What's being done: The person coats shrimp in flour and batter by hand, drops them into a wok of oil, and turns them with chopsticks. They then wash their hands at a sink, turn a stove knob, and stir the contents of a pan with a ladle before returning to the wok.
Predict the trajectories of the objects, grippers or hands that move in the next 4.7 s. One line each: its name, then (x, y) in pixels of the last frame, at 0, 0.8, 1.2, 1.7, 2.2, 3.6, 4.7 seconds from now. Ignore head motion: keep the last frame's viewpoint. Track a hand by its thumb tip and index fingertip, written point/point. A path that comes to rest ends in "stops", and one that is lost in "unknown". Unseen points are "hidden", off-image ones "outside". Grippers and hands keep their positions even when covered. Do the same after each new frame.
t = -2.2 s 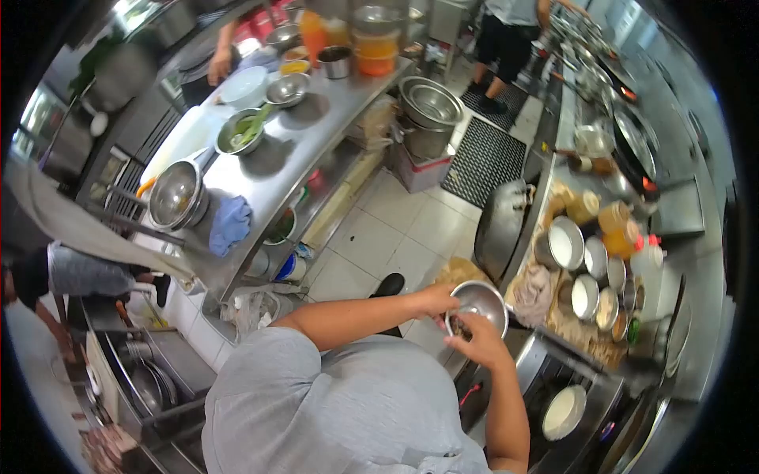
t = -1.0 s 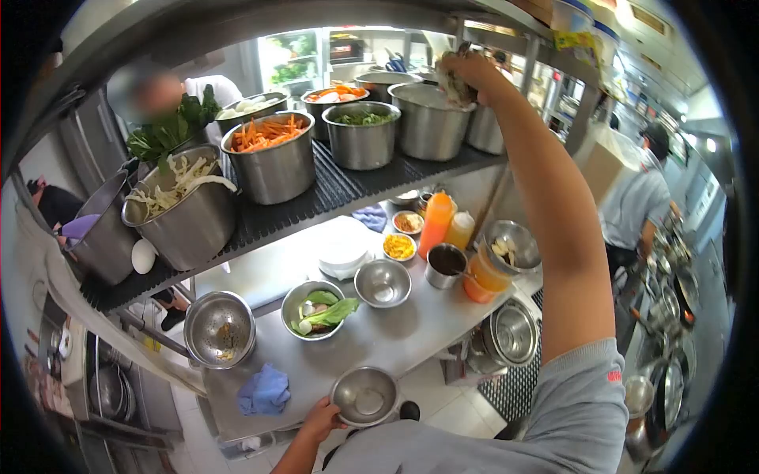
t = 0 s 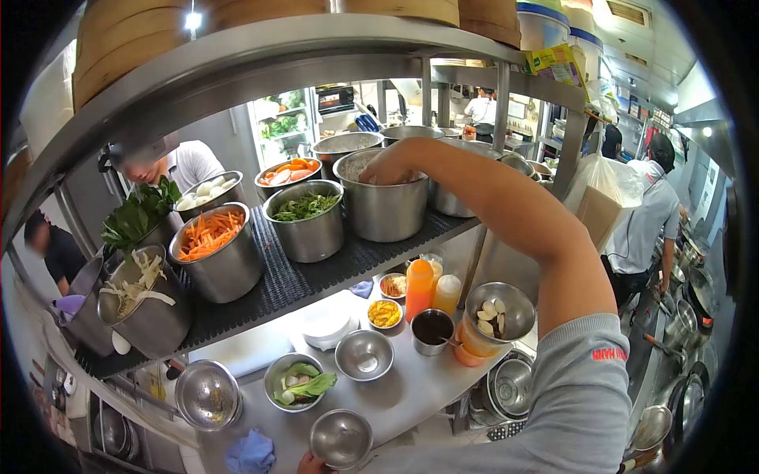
small steel bowl: (340, 438) (331, 442) (330, 450) (326, 453) (324, 451) (323, 445) (393, 321)
left hand: (320, 450)/(326, 446) (310, 458)/(319, 455) (310, 463)/(315, 457) (307, 467)/(313, 461) (308, 467)/(311, 460) (310, 462)/(310, 454) (345, 340)/(358, 324)
right hand: (375, 198)/(361, 193) (358, 195)/(342, 174) (344, 192)/(328, 169) (365, 185)/(355, 174) (360, 191)/(348, 174) (395, 180)/(390, 166) (371, 182)/(380, 171)

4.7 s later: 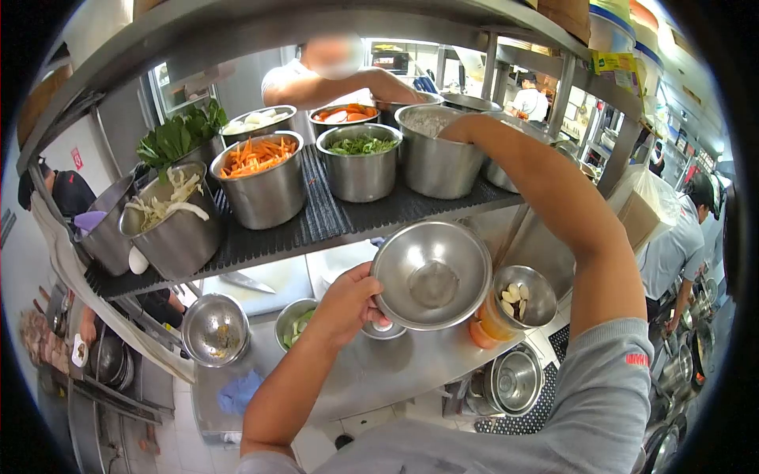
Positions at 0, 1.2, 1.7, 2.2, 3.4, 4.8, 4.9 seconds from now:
small steel bowl: (431, 275) outside outside hidden hidden hidden hidden
left hand: (379, 286)/(394, 272) (494, 454)/(507, 454) outside unknown
right hand: (428, 138)/(436, 131) outside/(524, 465) outside unknown

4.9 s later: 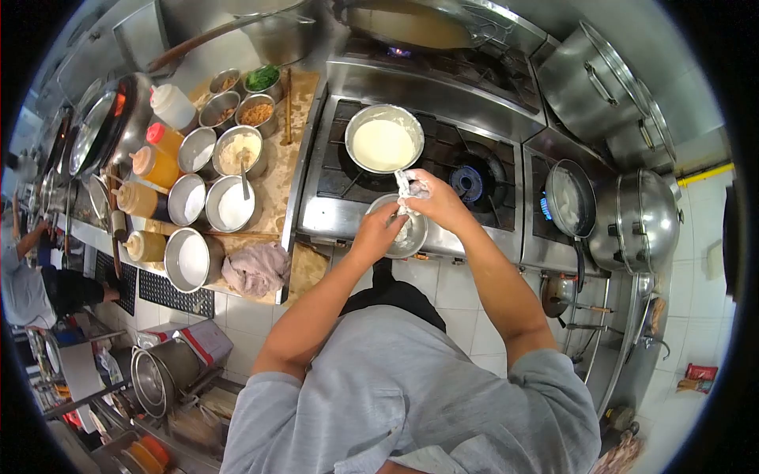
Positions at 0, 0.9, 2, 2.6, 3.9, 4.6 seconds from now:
steel bowl of batter: (384, 140) (384, 140) (384, 140) (384, 139) (392, 142) (376, 125)
shrimp: (406, 196) (413, 211) (402, 105) (376, 141) (386, 129) (383, 126)
left hand: (405, 219)/(402, 203) (412, 238)/(415, 226) (357, 183)/(354, 175) (361, 159)/(360, 163) (368, 164)/(358, 148) (350, 150)/(344, 136)
right hand: (406, 197)/(406, 185) (422, 211)/(416, 199) (409, 95)/(404, 86) (395, 162)/(390, 160) (388, 115)/(382, 113) (409, 130)/(400, 125)

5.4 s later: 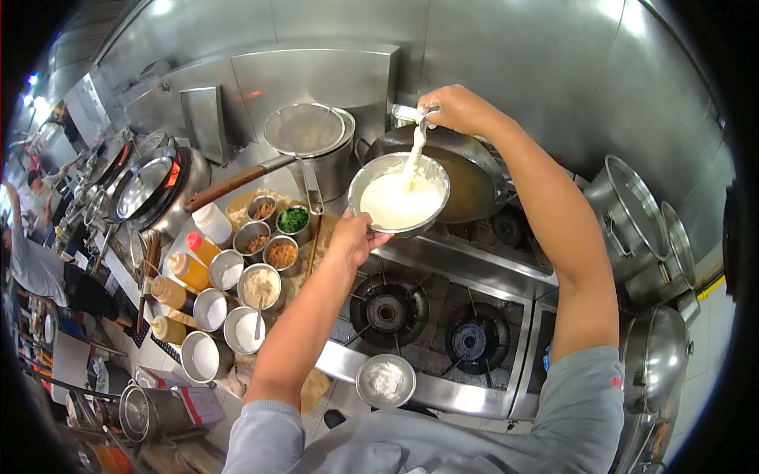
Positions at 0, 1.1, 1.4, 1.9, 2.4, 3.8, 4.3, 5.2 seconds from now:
steel bowl of batter: (400, 194) (372, 170) (369, 175) (365, 206) (370, 246) (347, 296) (301, 340) (318, 368)
shrimp: (415, 152) (398, 108) (393, 108) (401, 153) (433, 176) (438, 187) stops
wooden chopsticks: (314, 243) (314, 243) (314, 243) (314, 243) (314, 243) (314, 243) (315, 255) (468, 205)
left hand: (373, 214)/(369, 203) (353, 199)/(348, 188) (346, 211)/(340, 198) (334, 262)/(328, 247) (326, 310)/(323, 292) (311, 347)/(308, 331) (289, 391)/(281, 373) (291, 397)/(288, 376)
right hand: (433, 119)/(422, 113) (413, 67)/(407, 67) (404, 77)/(399, 76) (409, 132)/(406, 129) (447, 165)/(445, 159) (441, 298)/(442, 288) (318, 263)/(312, 259) (467, 217)/(470, 205)

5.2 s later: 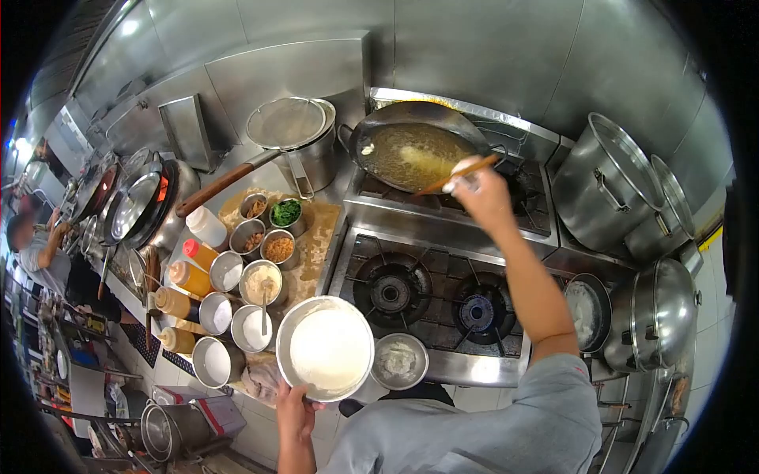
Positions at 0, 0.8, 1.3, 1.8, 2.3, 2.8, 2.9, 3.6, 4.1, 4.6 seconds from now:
steel bowl of batter: (325, 348) (345, 346) (352, 342) (351, 340) (348, 343) (350, 344) (352, 344) (345, 348) (326, 369) (314, 372)
wooden chopsticks: (457, 175) (455, 125) (466, 124) (458, 131) (450, 134) (440, 118) (433, 119) (414, 110) (324, 241) (318, 260)
left hand: (305, 386)/(299, 367) (325, 383)/(319, 364) (331, 378)/(325, 359) (330, 377)/(326, 360) (328, 379)/(323, 362) (330, 379)/(325, 362) (330, 379)/(327, 361) (326, 385)/(321, 365) (310, 405)/(303, 386) (294, 406)/(287, 388)
right hand: (455, 182)/(457, 171) (458, 120)/(460, 115) (470, 118)/(474, 114) (459, 128)/(462, 122) (451, 128)/(455, 124) (442, 110)/(446, 105) (435, 111)/(440, 107) (416, 108)/(422, 99) (329, 262)/(318, 257) (362, 280)/(355, 273)

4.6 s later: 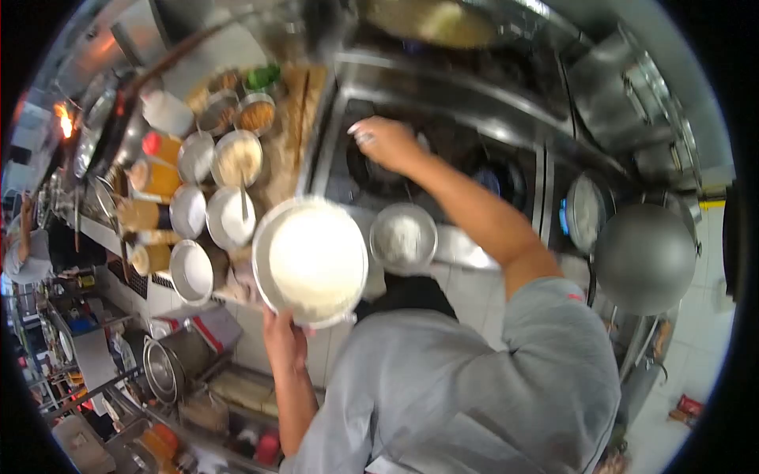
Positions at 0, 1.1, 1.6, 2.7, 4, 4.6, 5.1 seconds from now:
steel bowl of batter: (311, 261) (305, 270) (313, 266) (330, 248) (344, 232) (344, 236) (334, 228)
shrimp: (404, 238) (400, 243) (405, 239) (422, 254) (331, 273) (336, 229) (311, 250)
left hand: (291, 309)/(279, 286) (280, 312)/(275, 289) (287, 309)/(282, 285) (296, 287)/(296, 266) (315, 270)/(306, 241) (314, 275)/(308, 246) (308, 266)/(302, 239)
right hand: (364, 138)/(354, 131) (406, 230)/(403, 224) (415, 229)/(408, 219) (444, 241)/(440, 223) (356, 243)/(344, 230) (334, 200)/(326, 190) (347, 243)/(336, 240)

